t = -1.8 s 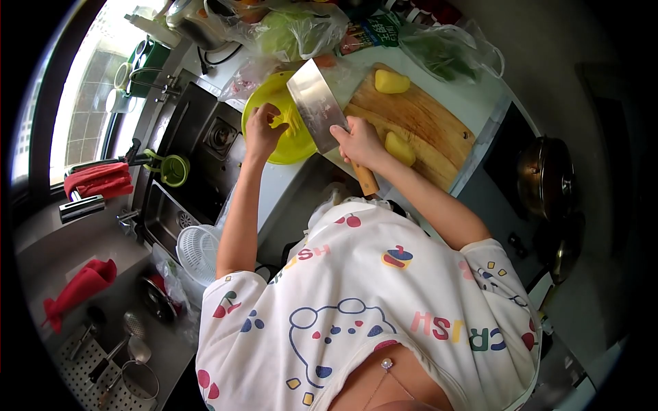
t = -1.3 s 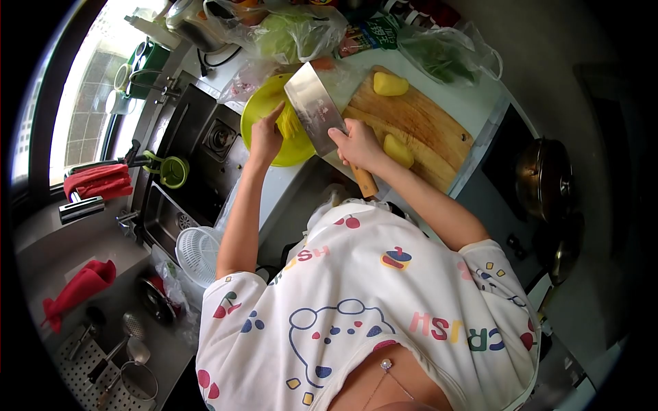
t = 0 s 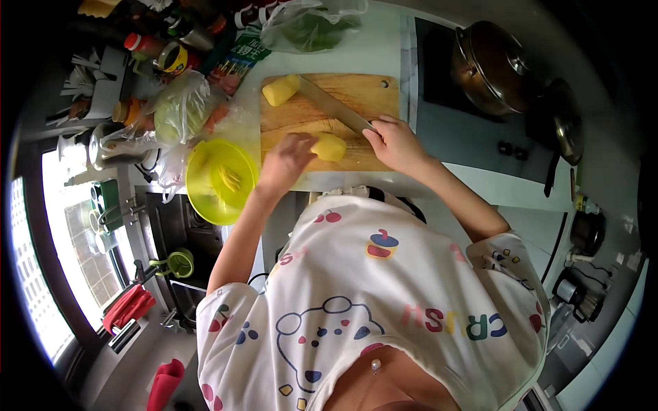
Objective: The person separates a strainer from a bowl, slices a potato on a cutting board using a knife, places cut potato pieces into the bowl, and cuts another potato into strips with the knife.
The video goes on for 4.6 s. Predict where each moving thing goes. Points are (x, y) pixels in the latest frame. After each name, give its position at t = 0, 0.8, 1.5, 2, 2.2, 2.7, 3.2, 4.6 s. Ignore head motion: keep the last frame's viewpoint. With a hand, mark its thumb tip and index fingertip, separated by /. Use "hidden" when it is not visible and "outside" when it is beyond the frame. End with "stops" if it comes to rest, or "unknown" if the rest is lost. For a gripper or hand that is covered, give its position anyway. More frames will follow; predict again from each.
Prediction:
steel cleaver with wooden handle: (337, 108) (331, 127) (340, 130) stops
peeled yellow potato: (328, 147) (329, 136) (328, 135) stops
left hand: (314, 157)/(317, 139) (329, 151)/(341, 136) stops
right hand: (367, 133)/(377, 136) (372, 144)/(371, 139) (389, 150)/(386, 145) (385, 147)/(384, 145) (379, 142)/(379, 142) (377, 143)/(378, 142) (381, 148)/(383, 146) (369, 142)/(376, 144)

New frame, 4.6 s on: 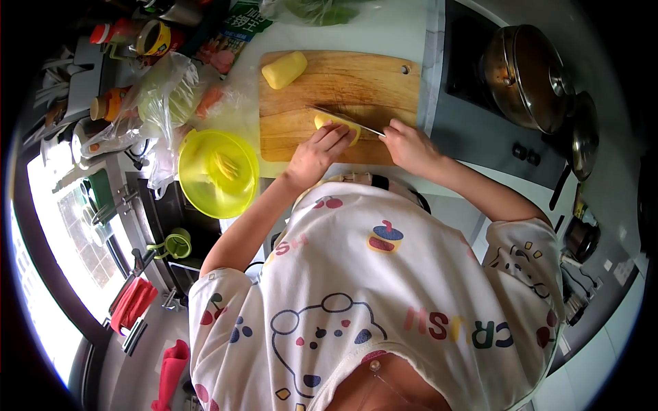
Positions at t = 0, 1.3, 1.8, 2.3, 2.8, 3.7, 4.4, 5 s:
right hand: (383, 139)/(391, 141) (397, 152)/(405, 154) (385, 143)/(393, 146) (376, 138)/(384, 139) (385, 148)/(394, 149) (394, 152)/(404, 154) (389, 146)/(398, 149) (375, 137)/(384, 138)

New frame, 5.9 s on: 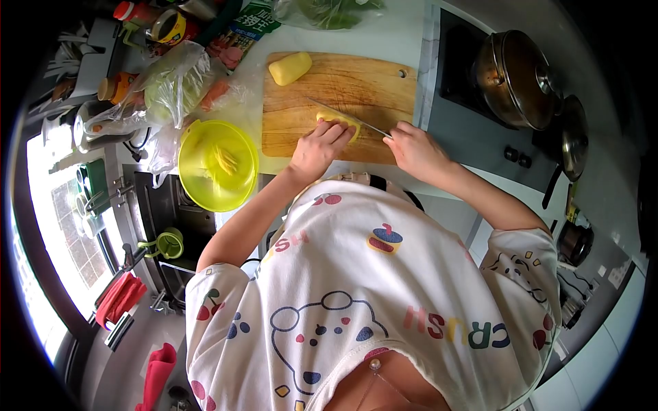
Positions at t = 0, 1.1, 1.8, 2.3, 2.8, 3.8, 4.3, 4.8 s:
right hand: (387, 141)/(397, 145) (373, 133)/(381, 135) (382, 138)/(393, 143) (390, 144)/(400, 148) (385, 140)/(393, 145) (378, 138)/(389, 142) (384, 142)/(394, 146) (389, 144)/(398, 149)

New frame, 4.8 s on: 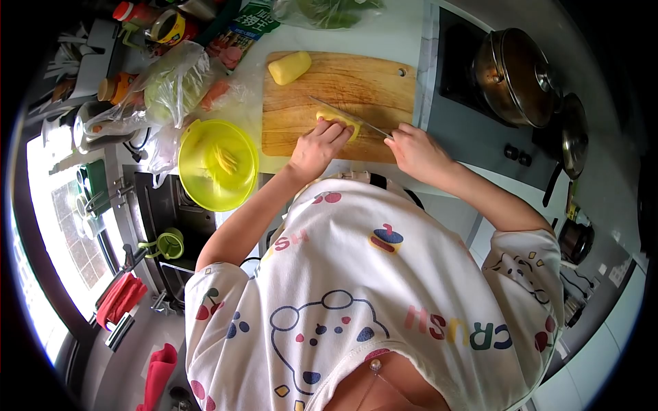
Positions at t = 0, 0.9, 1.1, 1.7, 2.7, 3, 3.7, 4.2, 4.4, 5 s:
steel cleaver with wooden handle: (352, 117) (339, 112) (339, 111) (346, 112) (349, 117) (342, 112) (338, 109) (345, 115) stops
right hand: (389, 142)/(398, 147) (369, 131)/(375, 134) (369, 131)/(373, 134) (379, 138)/(390, 142) (386, 140)/(395, 146) (376, 135)/(385, 140) (369, 133)/(380, 137) (381, 141)/(392, 145) (384, 142)/(394, 146) (379, 139)/(387, 144)

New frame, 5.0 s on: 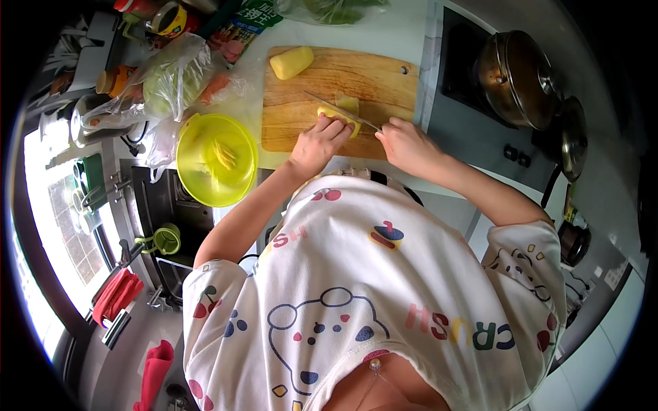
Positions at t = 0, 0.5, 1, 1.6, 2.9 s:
right hand: (381, 136)/(389, 142) (370, 130)/(370, 131) (367, 128)/(375, 131) (379, 136)/(390, 140) (378, 136)/(387, 141)

